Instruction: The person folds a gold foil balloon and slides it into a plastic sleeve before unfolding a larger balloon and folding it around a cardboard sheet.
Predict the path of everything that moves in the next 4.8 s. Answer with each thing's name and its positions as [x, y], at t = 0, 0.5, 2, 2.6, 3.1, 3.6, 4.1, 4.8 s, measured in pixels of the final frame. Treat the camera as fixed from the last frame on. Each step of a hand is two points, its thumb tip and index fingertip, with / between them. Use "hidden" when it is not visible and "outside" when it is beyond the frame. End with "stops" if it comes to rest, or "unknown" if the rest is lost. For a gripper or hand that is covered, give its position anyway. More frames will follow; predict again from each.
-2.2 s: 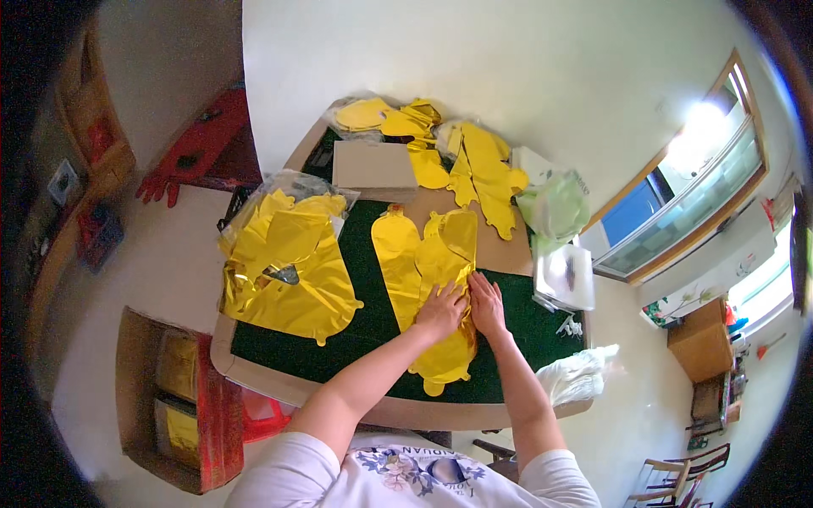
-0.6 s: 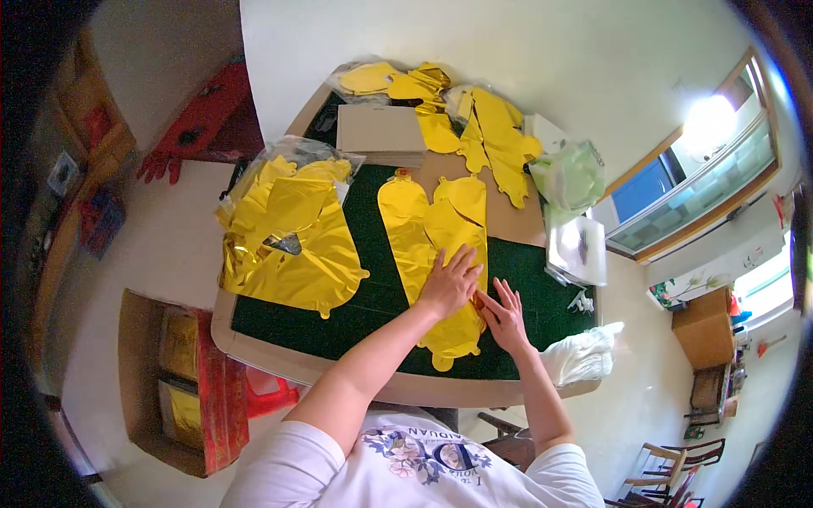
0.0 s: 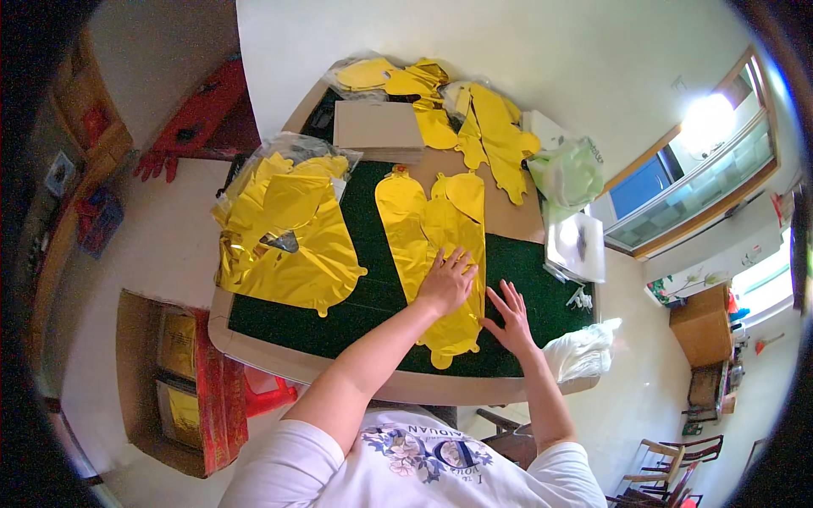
right hand: [482, 321]/[489, 290] [481, 271]/[483, 250] [467, 278]/[471, 254] [464, 278]/[466, 256] unknown

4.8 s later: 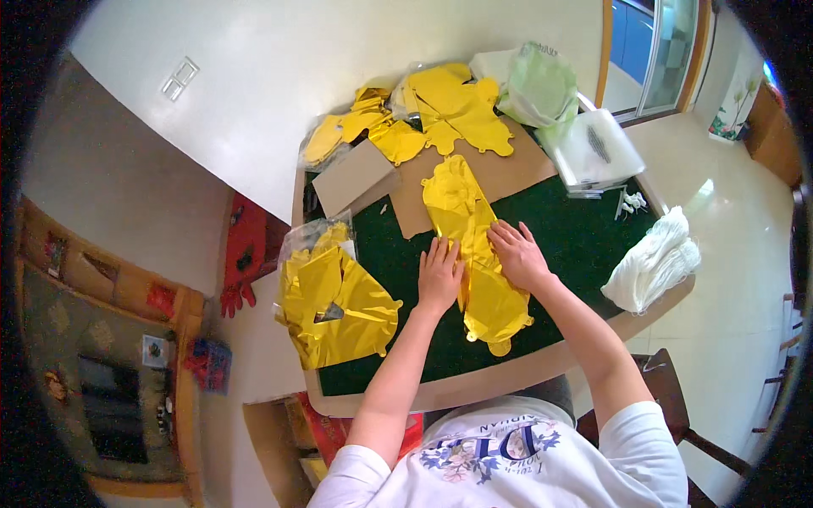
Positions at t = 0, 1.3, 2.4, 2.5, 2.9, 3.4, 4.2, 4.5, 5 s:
left hand: [461, 262]/[455, 241] [443, 241]/[437, 225] [461, 327]/[467, 314] [464, 329]/[468, 316] [472, 348]/[475, 335] [449, 335]/[464, 317] [454, 342]/[469, 328] [460, 274]/[455, 252] [443, 233]/[431, 210]
right hand: [501, 251]/[492, 231] [483, 255]/[474, 237] stops

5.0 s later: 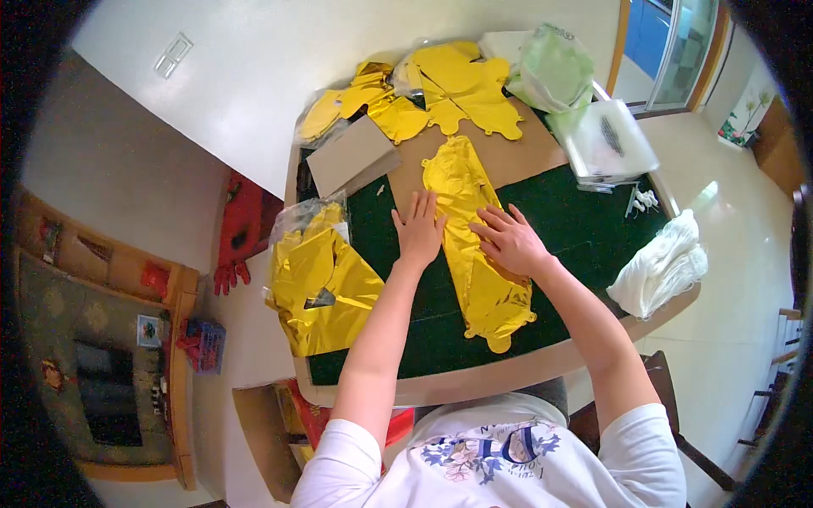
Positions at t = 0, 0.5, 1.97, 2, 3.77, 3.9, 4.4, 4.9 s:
grey cardboard sheet: [349, 155] [349, 155] [349, 155] [348, 154] [482, 256] [484, 251] [485, 239] [483, 241]
left hand: [443, 218]/[430, 194] [458, 301]/[443, 267] [389, 201]/[380, 182] [382, 194]/[374, 176] [484, 296]/[484, 278] [477, 275]/[468, 248] stops
right hand: [483, 244]/[475, 225] [485, 244]/[476, 224] [526, 210]/[525, 190] [525, 213]/[524, 192] [521, 225]/[522, 194] [517, 221]/[519, 189] [517, 211]/[516, 186] [518, 210]/[517, 198]

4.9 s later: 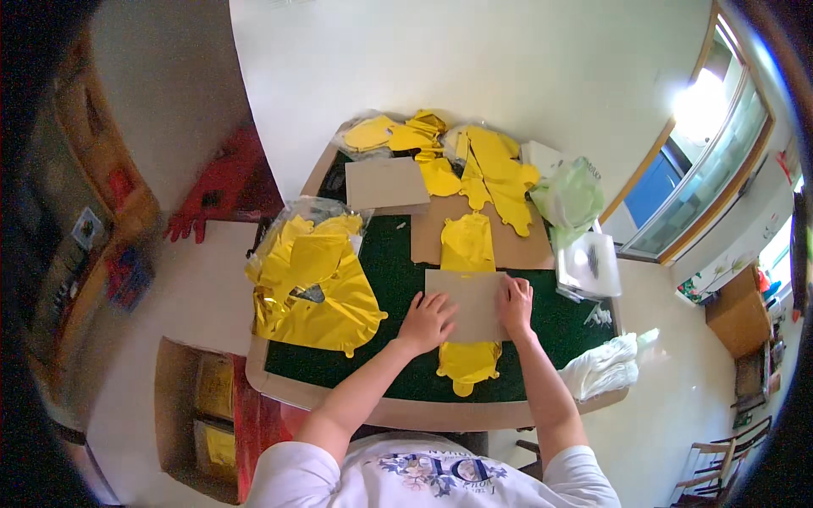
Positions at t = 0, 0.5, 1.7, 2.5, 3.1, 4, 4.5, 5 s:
gold foil balloon: [467, 300] [467, 300] [467, 282] [472, 279] [471, 325] [473, 326] [471, 325] [474, 298]
right hand: [501, 291]/[505, 282] [508, 281]/[512, 269] [481, 265]/[485, 259] [489, 274]/[490, 267] [492, 296]/[483, 286] [508, 292]/[514, 278] [497, 310]/[498, 319] [512, 254]/[500, 255]

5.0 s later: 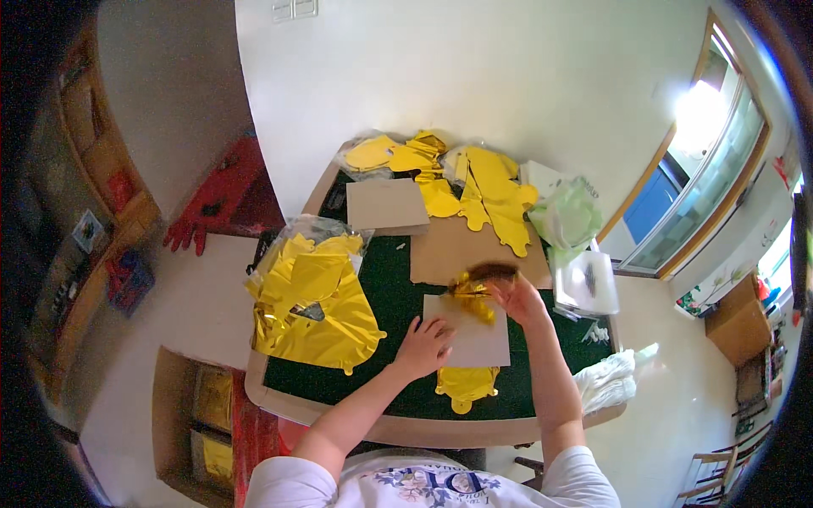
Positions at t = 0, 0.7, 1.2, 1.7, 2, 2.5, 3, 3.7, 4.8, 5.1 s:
gold foil balloon: [473, 317] [466, 319] [468, 298] [468, 297] [472, 339] stops
left hand: [447, 350]/[451, 332] [449, 350]/[453, 328] [452, 352]/[453, 328] [451, 352]/[452, 330] [451, 353]/[451, 330] [448, 354]/[447, 331] [442, 315]/[442, 304] [447, 311]/[438, 294] [459, 326]/[459, 310] [462, 327]/[462, 310]
right hand: [511, 274]/[498, 275] [500, 311]/[502, 300] [482, 273]/[489, 279] [482, 285]/[479, 277] [509, 300]/[493, 293] [483, 326]/[472, 316] [484, 326]/[473, 315] [484, 324]/[475, 311] [494, 318]/[498, 326] [497, 318]/[501, 325]

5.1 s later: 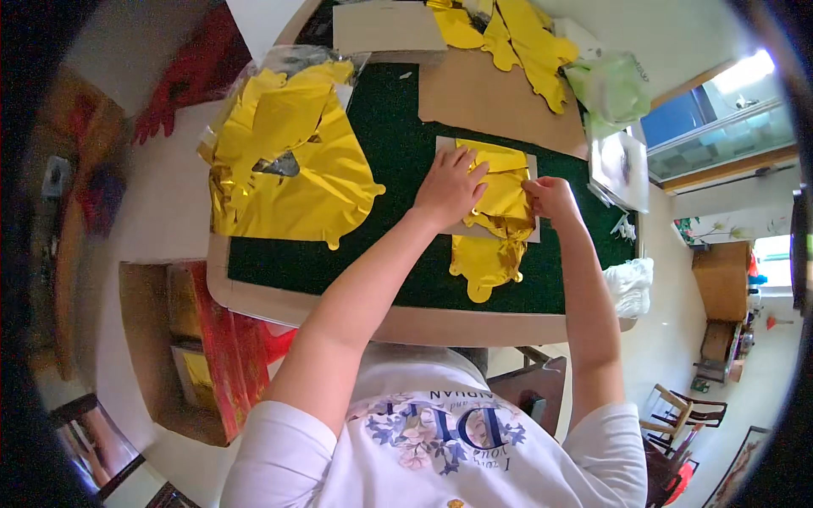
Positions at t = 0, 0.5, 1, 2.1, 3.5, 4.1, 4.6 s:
left hand: [481, 185]/[482, 163] [484, 181]/[485, 161] [485, 181]/[485, 158] [486, 182]/[485, 161] [483, 177]/[482, 157] [483, 179]/[481, 158] [498, 189]/[505, 170]
right hand: [522, 180]/[524, 190] [530, 186]/[525, 193] [526, 193]/[524, 199] [525, 179]/[524, 188] [524, 179]/[526, 181] [524, 186]/[527, 169] [522, 188]/[518, 168]

